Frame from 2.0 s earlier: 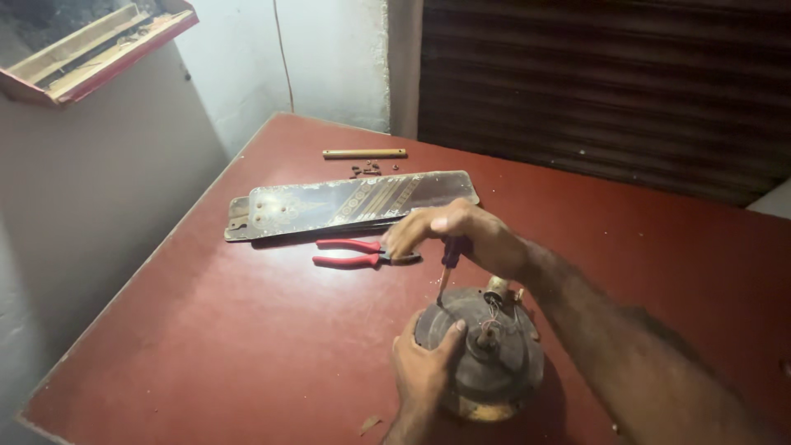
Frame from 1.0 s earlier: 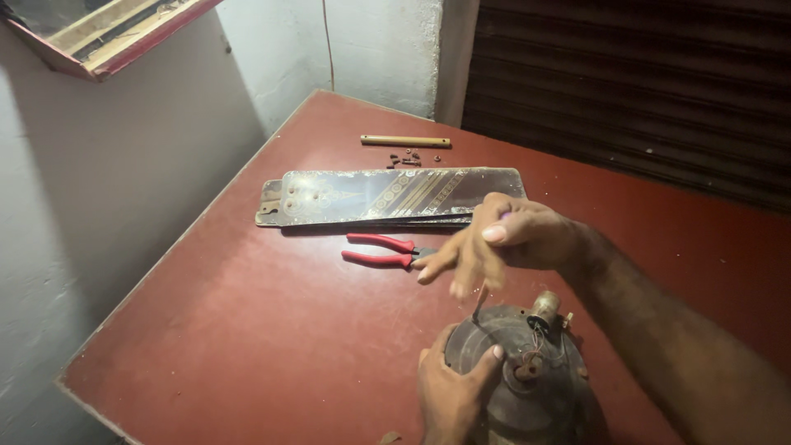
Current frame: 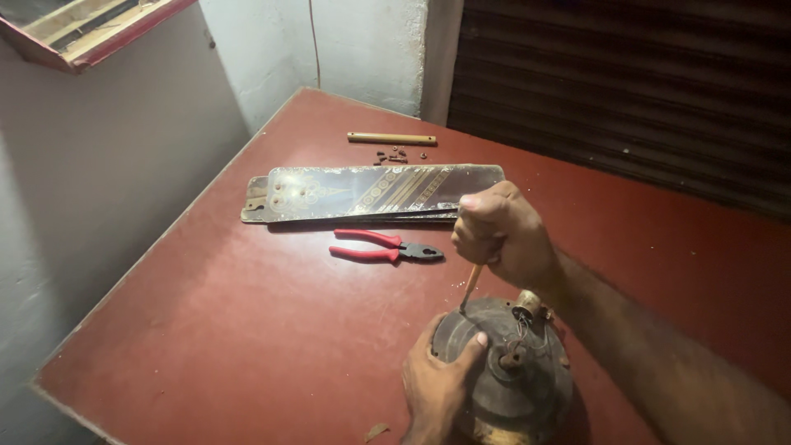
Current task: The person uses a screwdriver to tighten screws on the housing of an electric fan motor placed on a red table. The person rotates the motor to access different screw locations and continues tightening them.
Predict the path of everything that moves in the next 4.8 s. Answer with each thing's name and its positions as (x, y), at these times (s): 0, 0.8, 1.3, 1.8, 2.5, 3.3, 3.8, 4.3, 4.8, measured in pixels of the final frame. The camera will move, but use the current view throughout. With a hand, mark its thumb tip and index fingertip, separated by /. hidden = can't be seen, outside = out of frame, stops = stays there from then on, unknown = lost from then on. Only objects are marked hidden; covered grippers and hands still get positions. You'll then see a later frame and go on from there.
purple-handled screwdriver: (478, 261) (487, 266) (485, 265) (493, 266) (498, 276) (619, 324) (580, 428) (578, 425) (583, 393)
left hand: (483, 338)/(448, 313) (483, 336)/(450, 315) (483, 334)/(450, 313) (483, 337)/(451, 317) (481, 333)/(460, 313) (480, 334)/(459, 314) (461, 299)/(474, 293) (462, 299)/(475, 296) (447, 310)/(455, 301)
right hand: (475, 197)/(511, 232) (491, 197)/(507, 243) (488, 195)/(503, 245) (507, 196)/(511, 245) (516, 213)/(526, 263) (567, 316)/(580, 272) (545, 407)/(566, 368) (549, 407)/(568, 375) (555, 380)/(559, 351)

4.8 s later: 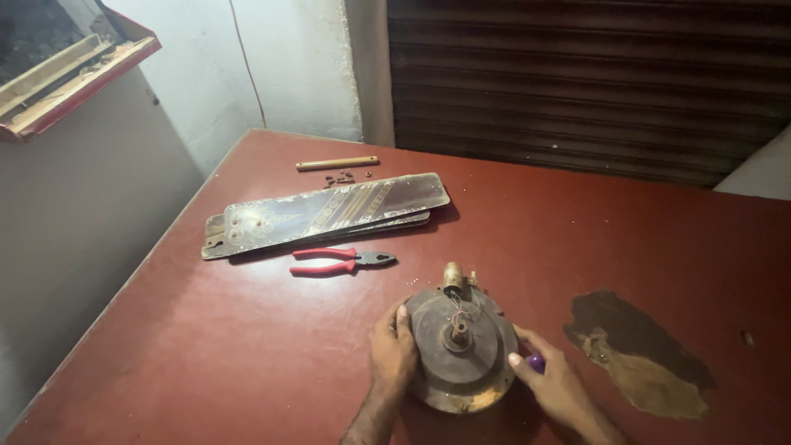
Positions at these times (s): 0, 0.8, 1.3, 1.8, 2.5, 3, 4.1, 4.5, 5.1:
purple-handled screwdriver: (535, 363) (525, 392) (534, 370) (548, 374) (538, 392) (549, 370) (547, 374) (543, 354) (543, 330)
left hand: (402, 308)/(411, 300) (416, 296)/(426, 287) (407, 309)/(413, 295) (406, 309)/(409, 298) (408, 307)/(421, 304) (402, 329)/(397, 314) (415, 299)/(416, 298) (401, 324)/(400, 333) (396, 355)/(394, 351)
right hand: (510, 357)/(511, 330) (501, 376)/(514, 344) (510, 361)/(516, 332) (527, 361)/(535, 338) (515, 376)/(529, 346) (527, 353)/(533, 329) (518, 362)/(526, 332) (515, 345)/(516, 318) (516, 328)/(511, 310)

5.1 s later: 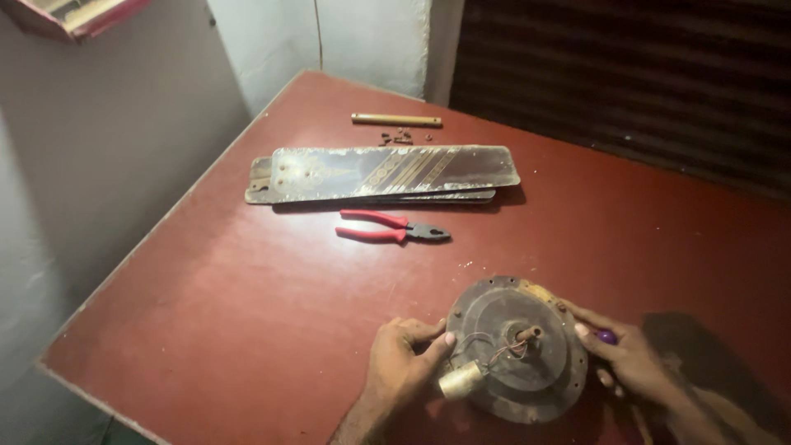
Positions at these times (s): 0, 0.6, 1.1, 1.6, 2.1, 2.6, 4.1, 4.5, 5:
purple-handled screwdriver: (607, 337) (697, 330) (624, 308) (520, 278) (525, 276) (540, 273) (509, 289) (528, 281) (527, 286)
left hand: (449, 340)/(445, 334) (453, 352)/(444, 322) (455, 354)/(448, 320) (454, 352)/(449, 324) (456, 353)/(451, 325) (459, 352)/(455, 327) (462, 357)/(460, 340) (476, 368)/(465, 343) (478, 372)/(468, 347)
right hand: (576, 329)/(569, 309) (675, 277)/(667, 262) unknown

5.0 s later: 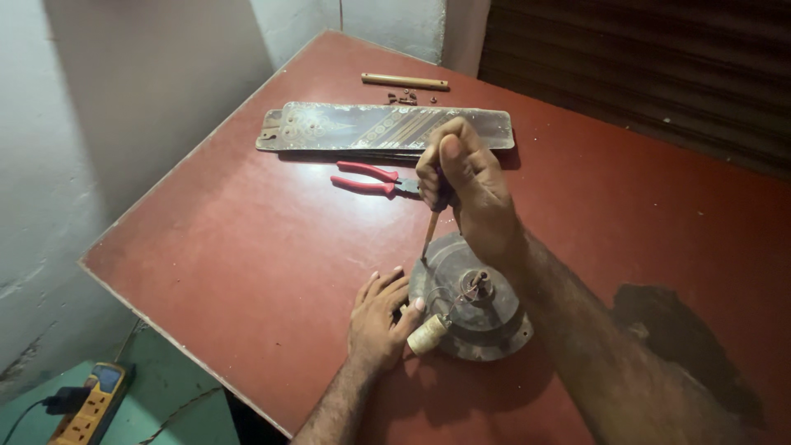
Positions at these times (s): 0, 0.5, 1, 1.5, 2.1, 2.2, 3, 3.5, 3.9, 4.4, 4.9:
purple-handled screwdriver: (438, 208) (436, 210) (431, 210) (432, 202) (423, 209) (423, 210) (440, 211) (418, 197) (400, 201) (412, 198) (429, 197)
right hand: (455, 140)/(430, 156) (432, 154)/(439, 193) (424, 138)/(438, 187) (435, 126)/(439, 171) (402, 164)/(436, 195) (397, 159)/(438, 181) (465, 122)/(459, 171) (406, 156)/(356, 150) (398, 159)/(439, 197) (411, 140)/(447, 176) (455, 131)/(449, 182)

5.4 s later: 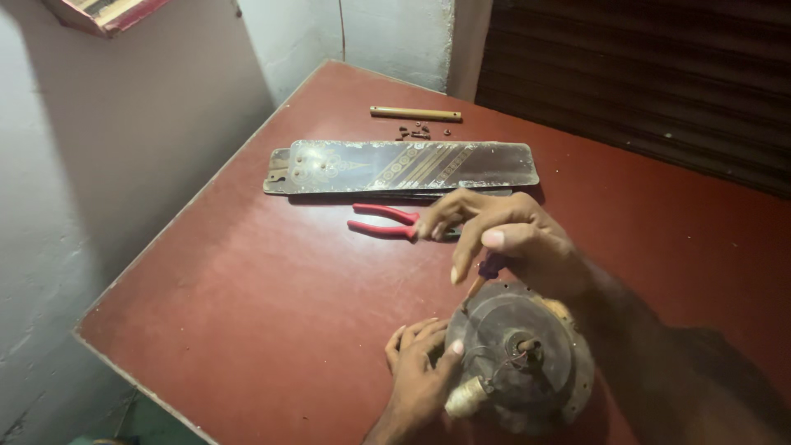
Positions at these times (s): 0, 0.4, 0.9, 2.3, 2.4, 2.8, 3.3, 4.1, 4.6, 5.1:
purple-handled screwdriver: (488, 269) (492, 260) (481, 256) (482, 251) (479, 249) (479, 255) (493, 254) (474, 253) (468, 253) (489, 255)
left hand: (461, 349)/(463, 334) (464, 332)/(466, 324) (464, 316)/(465, 313) stops
right hand: (487, 234)/(460, 266) (505, 212)/(544, 247) (497, 215)/(522, 248) (511, 229)/(452, 232) (515, 213)/(465, 240) (507, 203)/(537, 243) (533, 195)/(533, 244) (485, 210)/(488, 257) (475, 216)/(515, 230) (507, 202)/(529, 242)

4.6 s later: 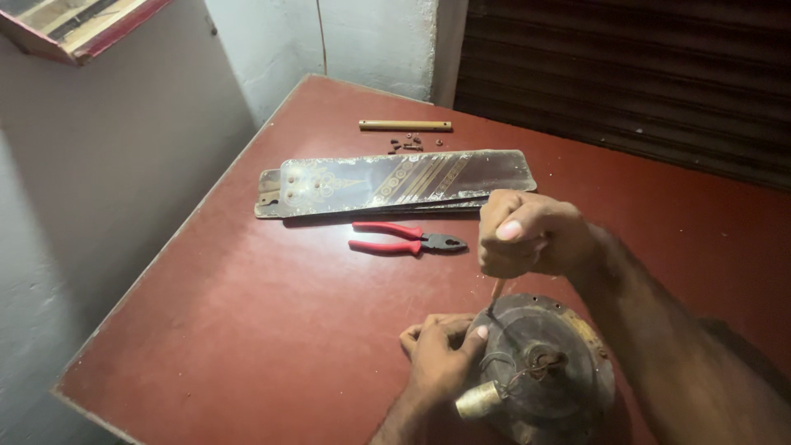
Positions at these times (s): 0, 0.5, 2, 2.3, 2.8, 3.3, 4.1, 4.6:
round gray fan motor: (540, 370) (540, 369) (541, 372) (538, 376) (539, 375) (544, 381) stops
purple-handled screwdriver: (506, 271) (524, 270) (674, 320) (705, 396) (650, 434) (652, 381) (653, 441) (653, 392)
left hand: (486, 334)/(485, 330) (485, 331)/(483, 328) (487, 333)/(486, 323) (482, 323)/(481, 319) (501, 307)/(501, 302) (484, 350)/(471, 344) (496, 320)/(500, 312) (484, 352)/(484, 349)
right hand: (513, 233)/(549, 243) (540, 215)/(564, 254) (725, 274)/(715, 318) (645, 372)/(649, 379) (602, 416)/(608, 419) (610, 368)/(606, 366) (613, 412)/(617, 402) (611, 375)/(610, 371)

